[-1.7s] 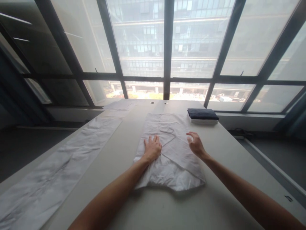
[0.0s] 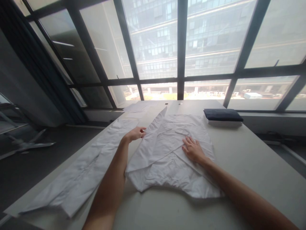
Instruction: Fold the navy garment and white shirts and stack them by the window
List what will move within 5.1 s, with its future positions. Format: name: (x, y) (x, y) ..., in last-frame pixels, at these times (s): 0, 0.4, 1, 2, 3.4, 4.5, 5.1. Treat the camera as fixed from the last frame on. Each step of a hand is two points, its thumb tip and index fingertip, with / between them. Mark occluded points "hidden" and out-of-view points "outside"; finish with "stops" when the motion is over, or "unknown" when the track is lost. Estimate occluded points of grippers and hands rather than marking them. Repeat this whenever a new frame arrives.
white long-sleeved shirt: (178, 148) (175, 148) (175, 148) (175, 148) (172, 149) stops
left hand: (147, 135)/(149, 133) (139, 135)/(138, 131) (159, 139)/(157, 134) (161, 138)/(161, 131) (95, 126)/(92, 125) (131, 148)/(133, 143) (114, 143)/(114, 145)

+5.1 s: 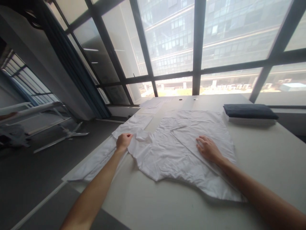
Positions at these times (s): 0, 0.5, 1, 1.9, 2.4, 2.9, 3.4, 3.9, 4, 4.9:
white long-sleeved shirt: (185, 146) (186, 145) (188, 145) (188, 145) (187, 145) (187, 145) (190, 143) (190, 143) (190, 144) (194, 137)
left hand: (133, 135)/(132, 136) (133, 135)/(134, 134) (179, 141)/(177, 135) (179, 142)/(177, 134) (179, 142)/(177, 134) (178, 141)/(174, 130) (178, 140)/(178, 134) (178, 141)/(177, 134) (178, 141)/(177, 134) (188, 139)/(185, 133)
right hand: (198, 145)/(196, 140) (198, 144)/(196, 140) (198, 143)/(197, 142) (195, 136)/(193, 136) (180, 121)/(175, 125) (226, 121)/(216, 121) (291, 148)/(295, 140) (271, 157)/(273, 149) (275, 155)/(278, 148) (218, 144)/(217, 137)

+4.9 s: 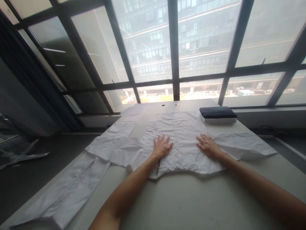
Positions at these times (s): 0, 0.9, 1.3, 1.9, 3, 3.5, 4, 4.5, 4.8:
left hand: (172, 144)/(169, 137) (169, 171)/(170, 163) (175, 158)/(178, 157) (180, 159)/(182, 149) stops
right hand: (198, 144)/(197, 137) (199, 174)/(196, 171) (188, 153)/(185, 154) (179, 151)/(176, 146) (196, 140)/(187, 140) (202, 137)/(193, 138) (213, 145)/(207, 142) (201, 139)/(195, 138) (189, 140)/(184, 140)

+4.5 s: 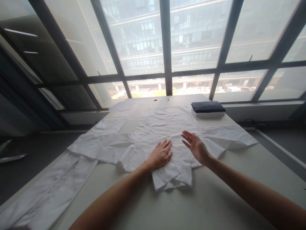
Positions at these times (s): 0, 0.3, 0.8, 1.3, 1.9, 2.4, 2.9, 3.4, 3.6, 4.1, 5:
left hand: (172, 153)/(173, 143) (172, 154)/(174, 143) (172, 153)/(173, 143) (172, 153)/(174, 144) (166, 140)/(169, 137) (141, 134)/(139, 131) (162, 140)/(165, 138) stops
right hand: (192, 134)/(186, 133) (181, 134)/(176, 135) (182, 135)/(178, 134) (201, 127)/(199, 124) (182, 134)/(178, 133) (183, 134)/(179, 133) (188, 133)/(184, 132) (206, 128)/(203, 125) (204, 127)/(200, 124) (197, 139)/(189, 137) (180, 133)/(174, 132)

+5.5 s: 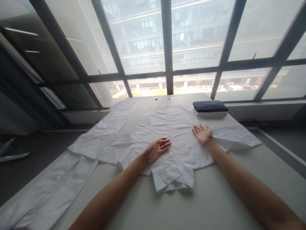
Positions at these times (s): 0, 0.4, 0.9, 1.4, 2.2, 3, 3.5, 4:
left hand: (163, 141)/(166, 139) (163, 140)/(166, 139) (164, 141)/(165, 138) (164, 141)/(166, 139) (164, 141)/(166, 139) (164, 141)/(166, 139) (164, 141)/(165, 139) (148, 136)/(148, 133)
right hand: (205, 126)/(199, 123) (184, 131)/(178, 129) (200, 128)/(194, 125) stops

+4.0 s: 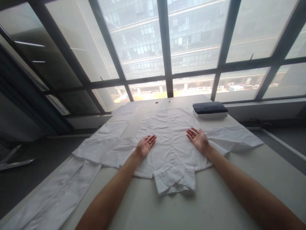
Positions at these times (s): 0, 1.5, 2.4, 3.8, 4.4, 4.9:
left hand: (150, 139)/(150, 135) (170, 153)/(171, 146) (175, 161)/(180, 153) stops
right hand: (200, 129)/(194, 127) (198, 129)/(192, 127) (194, 122)/(189, 122) (191, 118)/(188, 116) (200, 123)/(195, 122) (186, 130)/(184, 129)

